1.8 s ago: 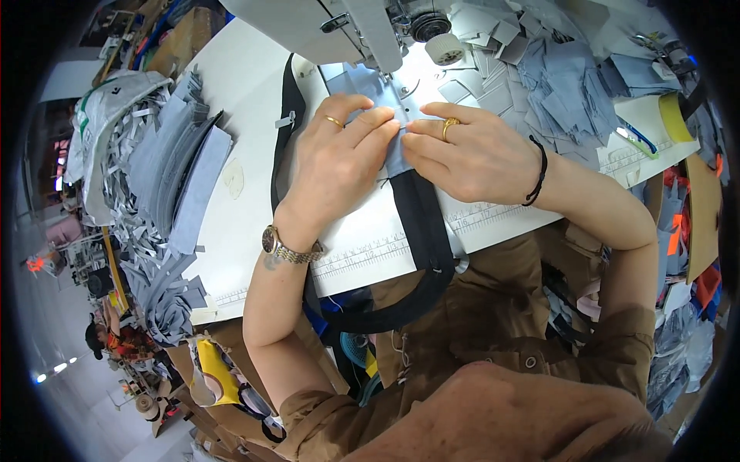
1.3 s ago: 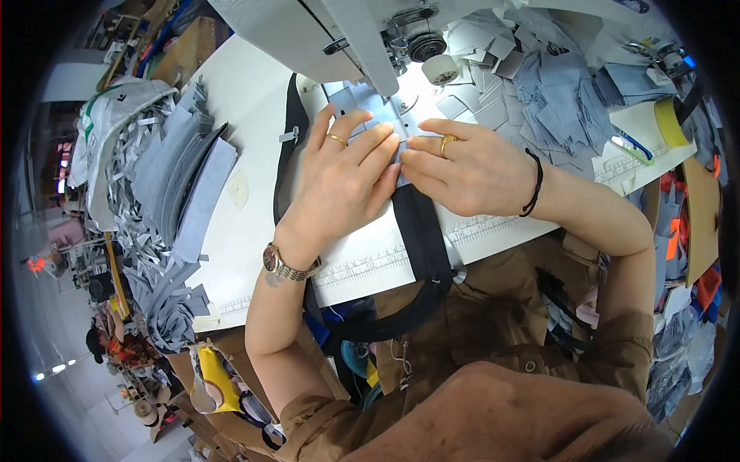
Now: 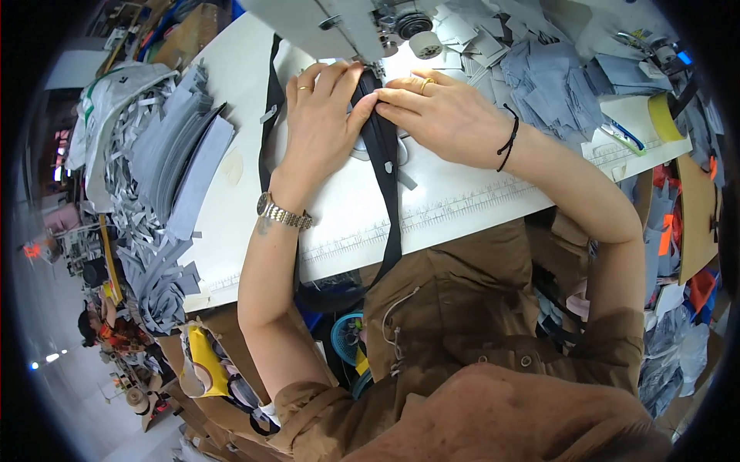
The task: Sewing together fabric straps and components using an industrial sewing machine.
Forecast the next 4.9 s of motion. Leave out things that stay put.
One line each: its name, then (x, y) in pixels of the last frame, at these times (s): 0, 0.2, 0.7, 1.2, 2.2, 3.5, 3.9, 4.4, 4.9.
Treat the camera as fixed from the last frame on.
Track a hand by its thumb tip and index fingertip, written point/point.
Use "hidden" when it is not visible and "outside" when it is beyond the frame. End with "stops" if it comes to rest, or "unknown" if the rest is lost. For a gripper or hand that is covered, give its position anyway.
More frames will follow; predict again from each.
black strap loop with gray panel: (379, 133) (342, 173) (287, 267) (380, 283) (411, 156) (418, 220) (411, 194) (398, 164) (395, 145)
left hand: (363, 94)/(357, 67) (352, 143)/(334, 109) (352, 249)/(376, 211) (333, 170)/(349, 141) (378, 134)/(378, 87) (358, 342)/(359, 335) (386, 141)/(386, 110) (384, 140)/(378, 99) (366, 102)/(360, 71)
right hand: (405, 120)/(386, 105) (413, 121)/(388, 106) (327, 176)/(260, 159) (458, 321)/(453, 318) (411, 134)/(402, 122) (450, 284)/(453, 277) (457, 255)/(448, 242) (424, 179)/(427, 170) (426, 153)/(429, 150)

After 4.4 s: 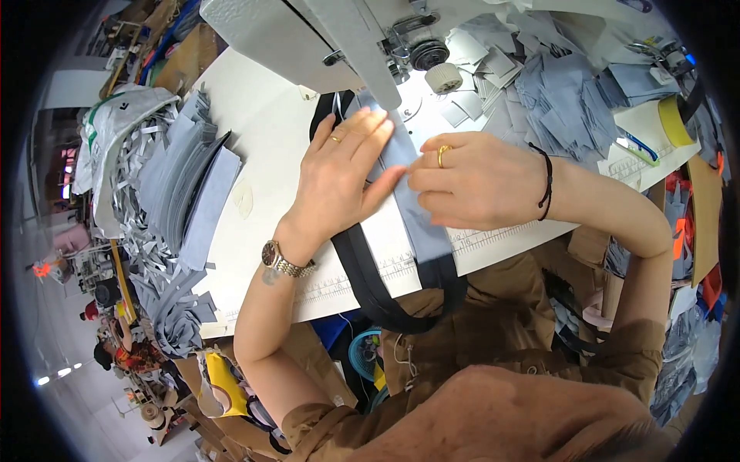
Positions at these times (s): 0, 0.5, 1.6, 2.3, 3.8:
black strap loop with gray panel: (419, 219) (415, 201) (400, 157) (325, 160) (256, 102)
left hand: (397, 168)/(388, 125) (375, 127)/(367, 94) (368, 126)/(374, 106) (315, 115)/(311, 108) (539, 152)/(558, 140)
right hand: (440, 209)/(443, 199) (441, 182)/(444, 179) (429, 160)/(412, 133) (425, 160)/(410, 130) (628, 99)/(639, 97)

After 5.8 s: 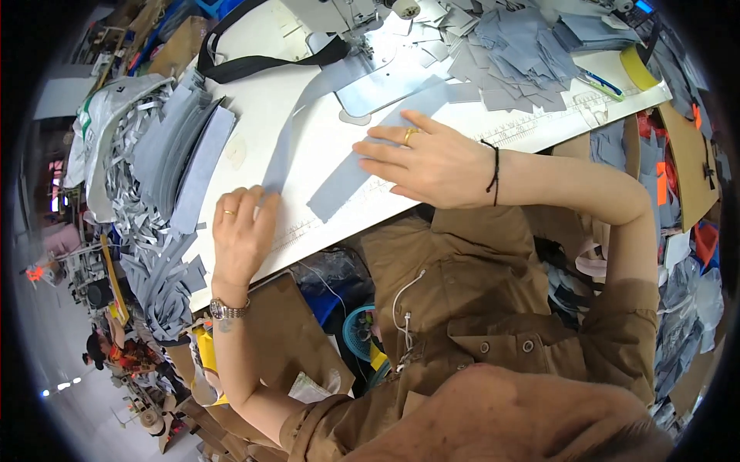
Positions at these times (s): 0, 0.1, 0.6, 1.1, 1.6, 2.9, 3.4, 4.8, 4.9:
wide gray fabric strip: (287, 133) (282, 132) (304, 126) (277, 157) (317, 120) (273, 138) (273, 145) (298, 127) (298, 127)
wide gray fabric strip: (368, 156) (361, 155) (380, 132) (382, 132) (368, 146) stops
small gray fabric patch: hidden hidden hidden hidden (526, 49) (368, 71) (369, 76) (359, 73) (359, 73)
left hand: (268, 212)/(273, 196) (259, 207)/(261, 193) (341, 148)/(342, 126) (358, 118)/(359, 101) (498, 58)/(510, 49) (357, 99)/(368, 79) (353, 97)/(370, 79) (204, 285)/(203, 286) (204, 279)/(204, 278)
right hand: (396, 188)/(365, 160) (386, 205)/(355, 161) (399, 218)/(369, 174) (411, 204)/(391, 166) (546, 78)/(547, 68) (404, 105)/(393, 83) (407, 103)/(398, 83) (413, 81)/(396, 62) (412, 80)/(395, 61)

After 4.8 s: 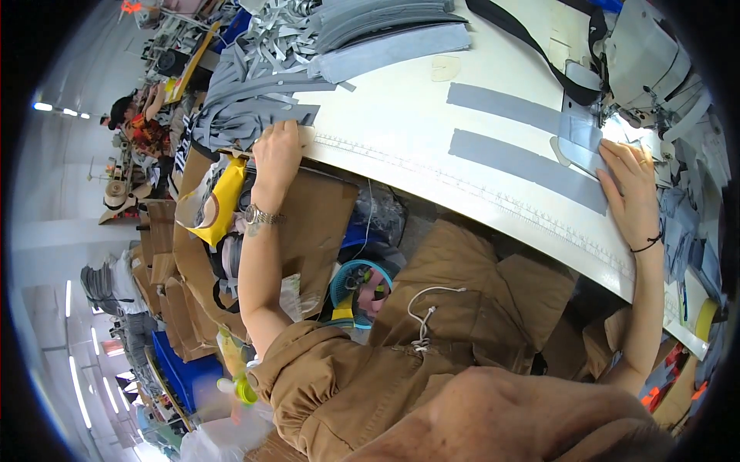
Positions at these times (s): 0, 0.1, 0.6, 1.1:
narrow gray fabric strip: (310, 87) (310, 87) (318, 87) (351, 94)
left hand: (291, 131)/(289, 131) (300, 127)/(301, 126) (301, 87)/(304, 80) (347, 97)/(347, 93)

